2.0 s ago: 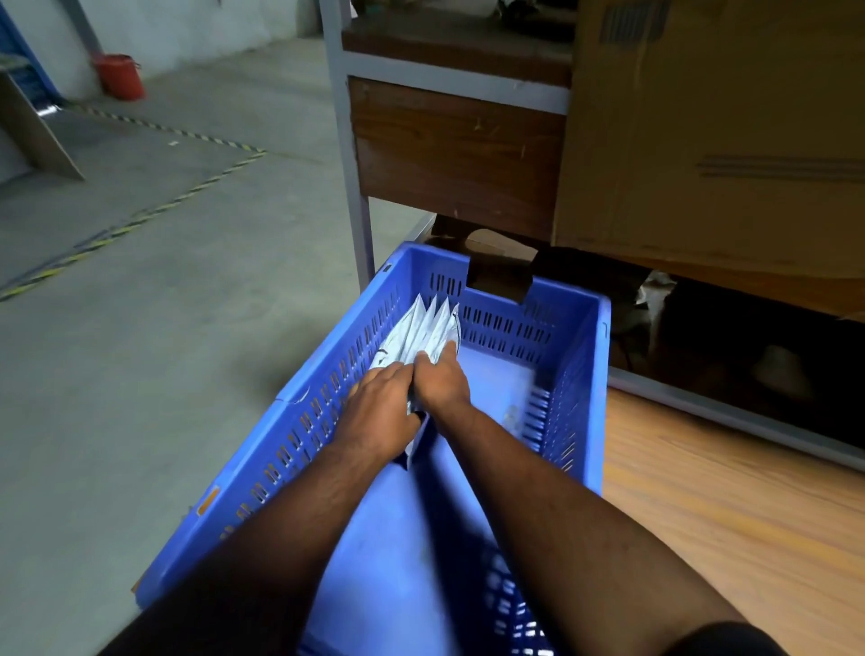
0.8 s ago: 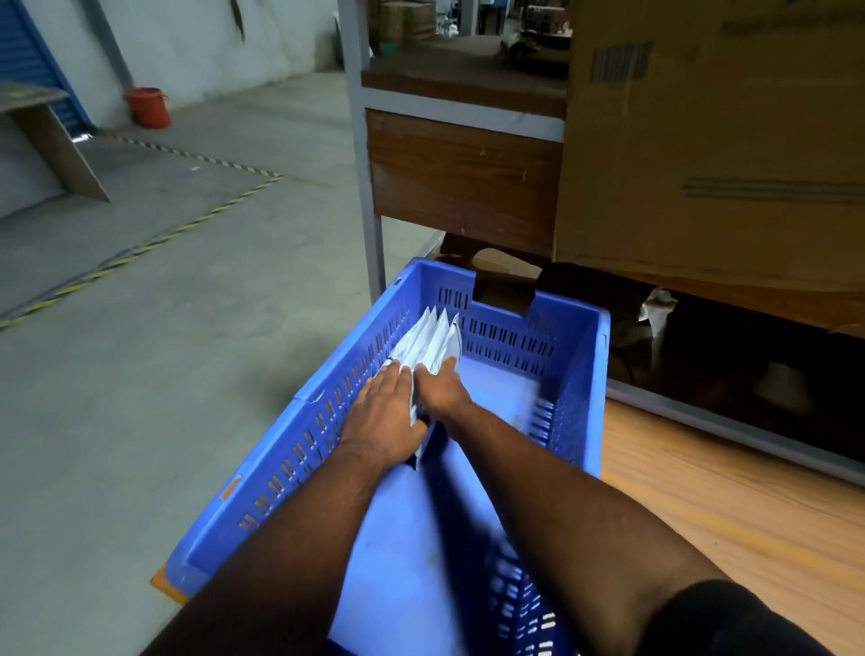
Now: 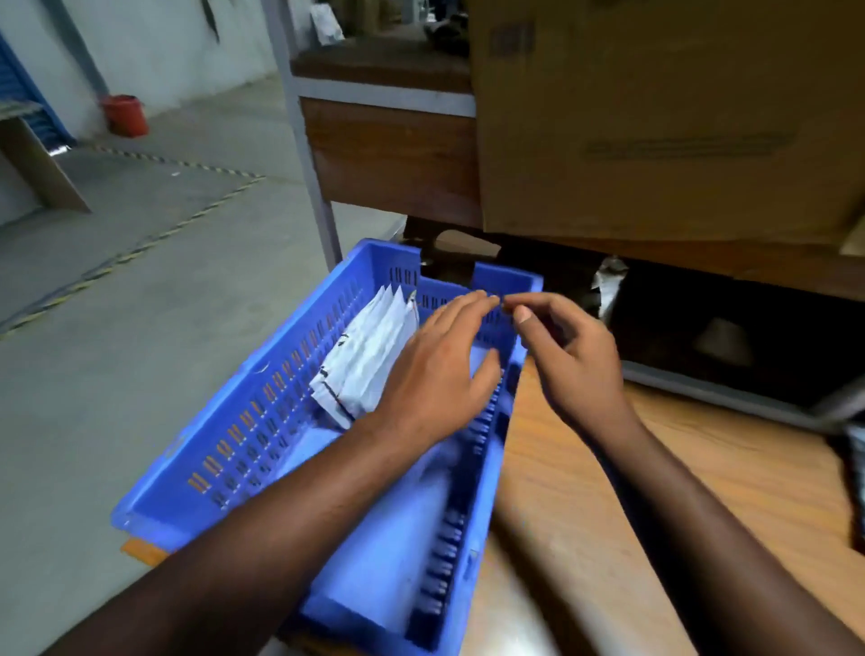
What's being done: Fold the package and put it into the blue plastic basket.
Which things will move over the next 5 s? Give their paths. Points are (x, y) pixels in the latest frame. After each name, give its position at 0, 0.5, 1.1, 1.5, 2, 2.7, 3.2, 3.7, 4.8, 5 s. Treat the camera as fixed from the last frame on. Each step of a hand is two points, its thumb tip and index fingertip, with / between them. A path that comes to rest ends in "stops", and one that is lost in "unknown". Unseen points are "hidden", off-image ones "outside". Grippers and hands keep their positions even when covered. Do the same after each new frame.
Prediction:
grey plastic mailer package: hidden outside outside outside (772, 598) (748, 574) (761, 584) (752, 576) (765, 587) (759, 588)
left hand: (487, 351)/(488, 299) outside outside outside/(855, 630) (748, 576)/(715, 523) (719, 553)/(697, 517) (732, 548)/(707, 507) (719, 541)/(697, 516) (722, 552)/(701, 521) (710, 560)/(678, 517)
right hand: (520, 312)/(505, 306) outside outside outside (775, 579)/(755, 543) (739, 558)/(726, 525) (755, 541)/(723, 524) (725, 545)/(709, 518) (771, 556)/(757, 517) (784, 588)/(778, 536)

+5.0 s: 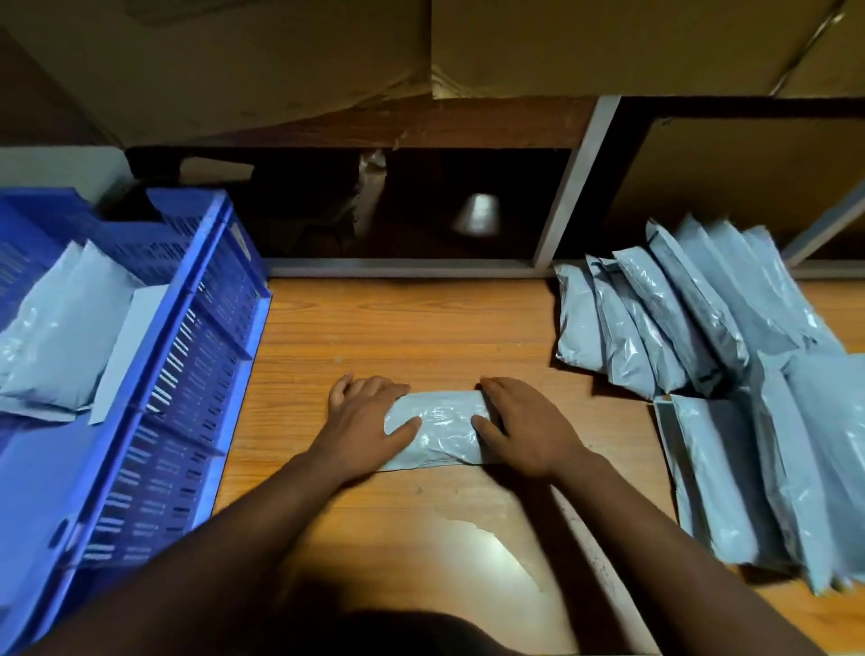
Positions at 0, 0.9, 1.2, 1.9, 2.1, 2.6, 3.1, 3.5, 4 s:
grey plastic mailer package: (439, 429) (431, 417) (431, 422) (437, 417) (436, 420) (431, 418) (432, 420) (428, 436) (279, 282)
left hand: (417, 419)/(408, 389) (417, 392)/(416, 371) (413, 392)/(413, 372) (436, 384)/(431, 355) (431, 386)/(426, 362) (421, 390)/(421, 368) (414, 415)/(406, 374) (412, 435)/(409, 382) (138, 256)/(151, 209)
right hand: (475, 418)/(486, 377) (427, 397)/(433, 373) (427, 397)/(431, 369) (451, 390)/(453, 365) (451, 389)/(453, 362) (432, 392)/(429, 369) (464, 404)/(466, 369) (442, 437)/(443, 377) (261, 310)/(299, 274)

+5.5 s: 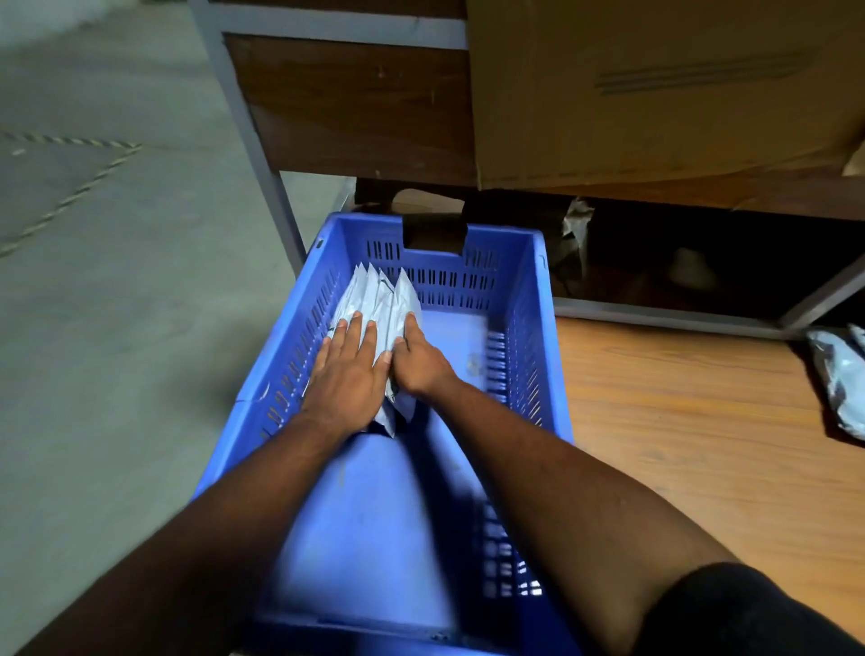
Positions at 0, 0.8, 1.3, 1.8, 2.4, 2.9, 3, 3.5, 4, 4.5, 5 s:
small grey plastic mailer package: outside outside outside outside (817, 483) (728, 477) (711, 474) (700, 474) (707, 473) (697, 475) (708, 478)
left hand: (381, 352)/(368, 318) (417, 333)/(415, 293) outside outside (799, 492)/(824, 462) (749, 464)/(709, 426) (751, 457)/(702, 419) (722, 450)/(688, 420) (738, 446)/(709, 407) (707, 456)/(686, 423) (726, 466)/(693, 429)
right hand: (398, 338)/(412, 315) (426, 285)/(425, 282) outside outside outside (776, 459)/(747, 419) (741, 452)/(717, 418) (728, 449)/(706, 421) (740, 442)/(724, 411) (713, 455)/(701, 420) (755, 469)/(733, 433)

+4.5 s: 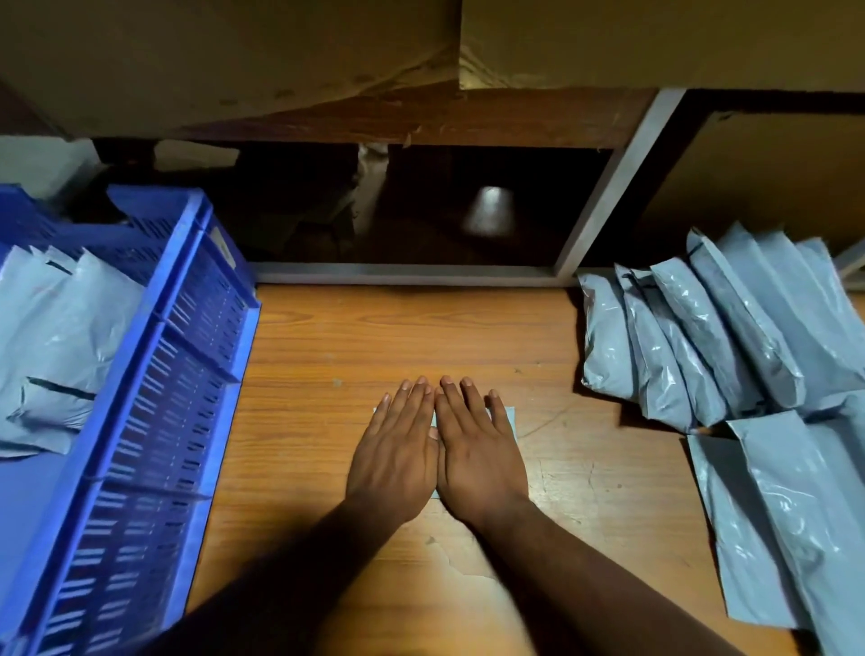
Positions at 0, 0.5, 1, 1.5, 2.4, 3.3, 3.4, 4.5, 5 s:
small grey plastic mailer package: (438, 450) (438, 463) (432, 466) (435, 462) (435, 483) (448, 434) (450, 422) (443, 435) (440, 434)
left hand: (428, 433)/(427, 396) (425, 447)/(423, 405) (399, 456)/(385, 401) (415, 459)/(404, 418) (404, 456)/(400, 413) (400, 414)/(399, 402) (403, 423)/(401, 415) (436, 421)/(427, 384) (431, 422)/(427, 383)
right hand: (437, 432)/(441, 391) (464, 445)/(465, 403) (488, 455)/(493, 407) (466, 453)/(474, 409) (490, 441)/(490, 423) (505, 415)/(504, 398) (514, 424)/(512, 409) (451, 420)/(451, 383) (442, 426)/(441, 387)

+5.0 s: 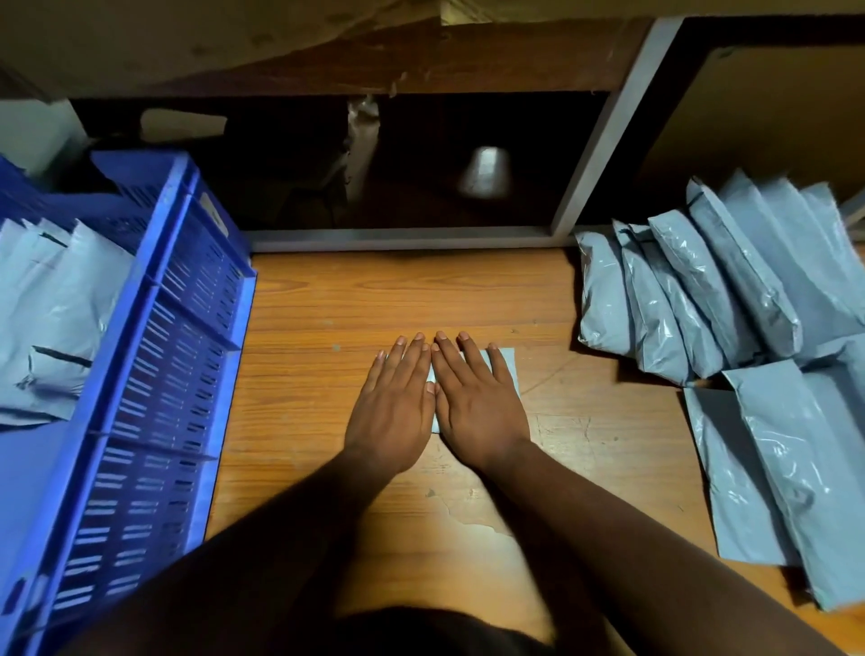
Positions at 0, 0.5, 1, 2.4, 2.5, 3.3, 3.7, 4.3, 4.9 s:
small grey plastic mailer package: (437, 391) (448, 395) (434, 392) (308, 360) (221, 323) (55, 306) (86, 306) stops
left hand: (428, 382)/(424, 345) (432, 390)/(425, 349) (418, 389)/(407, 350) (262, 299)/(253, 239) (156, 250)/(128, 173) (34, 338)/outside (34, 321)/outside outside (556, 421)/(588, 378)
right hand: (440, 386)/(439, 349) (475, 380)/(477, 342) (452, 381)/(453, 347) (364, 355)/(353, 346) (278, 317)/(271, 304) (51, 308)/(86, 282) (66, 280)/(101, 303) outside (643, 447)/(642, 420)

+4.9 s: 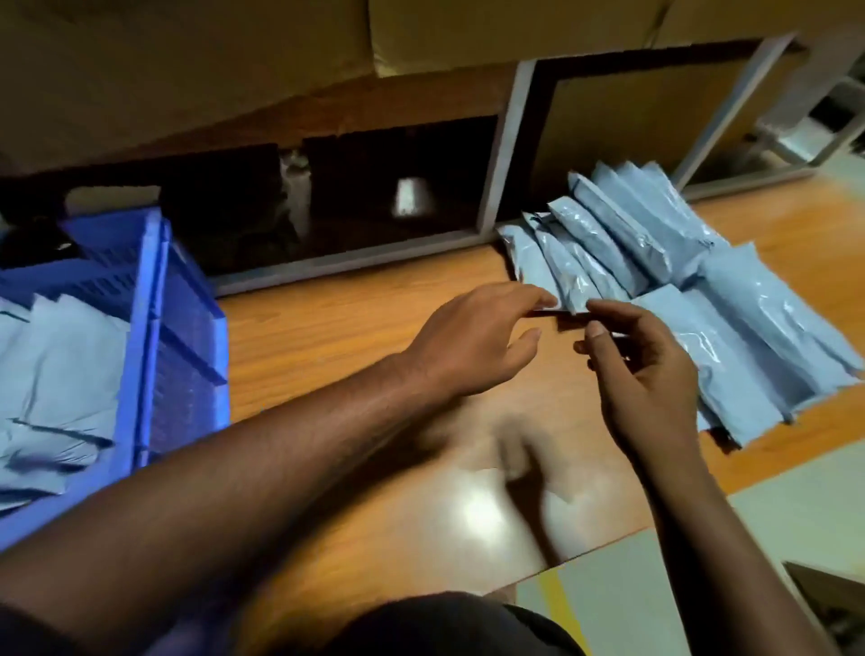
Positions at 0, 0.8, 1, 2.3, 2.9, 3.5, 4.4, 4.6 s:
long grey plastic mailer package: (716, 363) (717, 332) (677, 337) (439, 387) (435, 386) (444, 385) (435, 387) (432, 388)
left hand: (534, 331)/(547, 298) (670, 359)/(682, 327) (643, 352)/(642, 308) (415, 374)/(397, 356) (413, 376)/(398, 356) (431, 372)/(414, 349) (412, 369)/(396, 354) (404, 380)/(379, 351)
right hand: (595, 321)/(589, 304) (719, 371)/(729, 351) (674, 377)/(680, 349) (430, 369)/(424, 348) (427, 370)/(419, 348) (448, 358)/(441, 337) (425, 373)/(417, 353) (451, 366)/(442, 342)

